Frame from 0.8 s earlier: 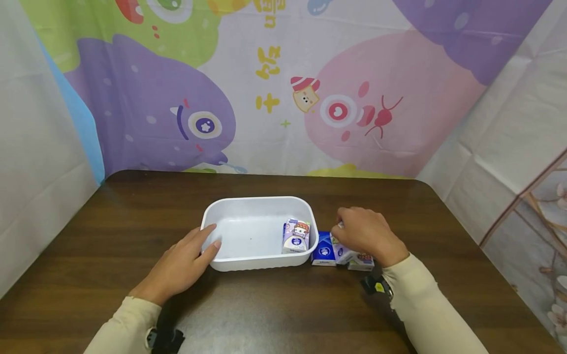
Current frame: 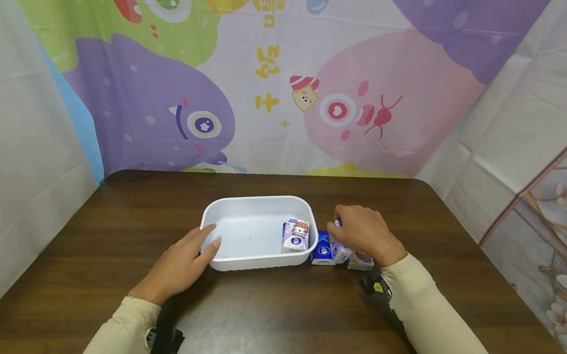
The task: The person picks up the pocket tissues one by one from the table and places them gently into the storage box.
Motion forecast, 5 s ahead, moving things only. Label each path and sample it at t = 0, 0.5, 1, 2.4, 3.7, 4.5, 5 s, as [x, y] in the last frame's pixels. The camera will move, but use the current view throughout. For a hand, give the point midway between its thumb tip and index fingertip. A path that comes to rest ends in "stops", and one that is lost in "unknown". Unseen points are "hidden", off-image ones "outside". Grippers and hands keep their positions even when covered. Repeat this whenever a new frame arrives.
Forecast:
lavender tissue pack with yellow cartoon: [341, 246] [339, 240] [335, 233] [331, 218] [326, 214] [314, 219] [306, 220]
right hand: [327, 223] [329, 218] [328, 213] [330, 200] [331, 198] [322, 202] [315, 204]

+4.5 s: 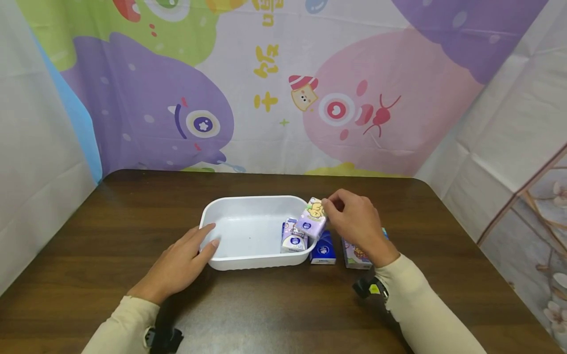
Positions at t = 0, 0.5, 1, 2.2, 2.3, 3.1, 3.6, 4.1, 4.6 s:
lavender tissue pack with yellow cartoon: [313, 218] [305, 220] [301, 218] [280, 219] [278, 220] [270, 230] [269, 236] stops
right hand: [321, 201] [314, 203] [310, 201] [287, 201] [285, 202] [275, 211] [271, 218] stops

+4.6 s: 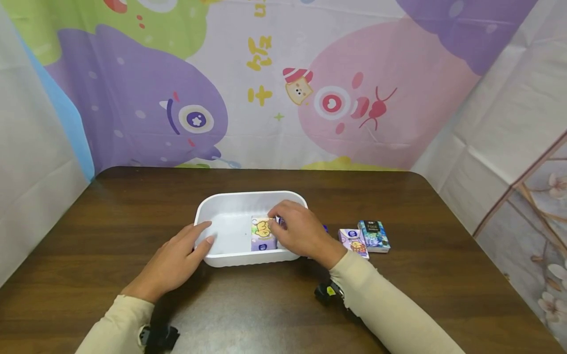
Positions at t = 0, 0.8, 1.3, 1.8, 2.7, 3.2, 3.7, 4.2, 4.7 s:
right hand: [266, 218] [267, 219] [270, 217] [274, 214] [286, 210] [294, 212] [304, 212] [309, 213] [311, 219]

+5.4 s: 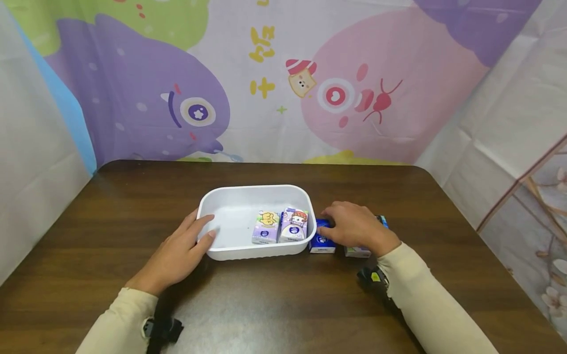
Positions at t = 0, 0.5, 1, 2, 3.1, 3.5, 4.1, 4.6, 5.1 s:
dark blue tissue pack: [322, 238] [322, 238] [324, 238] [323, 238] [325, 232] [324, 229] [325, 224] [326, 214] [327, 207]
right hand: [314, 222] [315, 224] [317, 226] [319, 225] [320, 215] [321, 212] [320, 207] [324, 199] [326, 194]

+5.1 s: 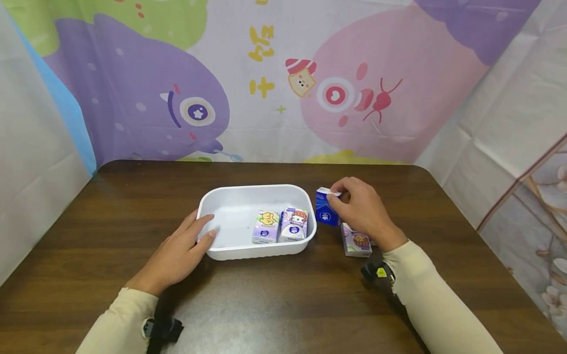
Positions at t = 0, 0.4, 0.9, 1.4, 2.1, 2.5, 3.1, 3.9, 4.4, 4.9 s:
dark blue tissue pack: [327, 206] [329, 201] [329, 201] [327, 203] [325, 202] [324, 203] [316, 206] [308, 206] [297, 202] [290, 203]
right hand: [326, 194] [328, 190] [327, 190] [326, 189] [326, 188] [324, 188] [316, 190] [307, 189] [298, 185] [291, 187]

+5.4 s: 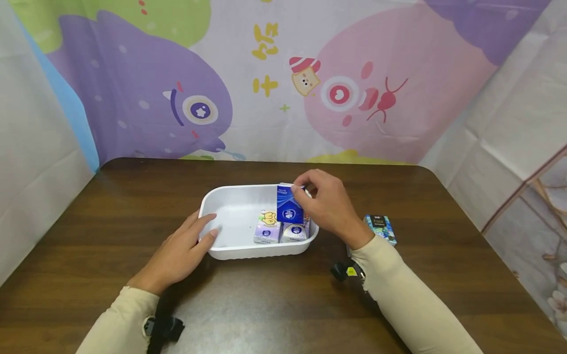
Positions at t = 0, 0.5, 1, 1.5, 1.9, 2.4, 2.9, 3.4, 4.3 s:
dark blue tissue pack: [290, 205] [284, 205] [281, 210] [276, 214] [270, 218] stops
right hand: [291, 187] [288, 188] [284, 193] [279, 196] [274, 199] [272, 203] [274, 203] [278, 202] [293, 202]

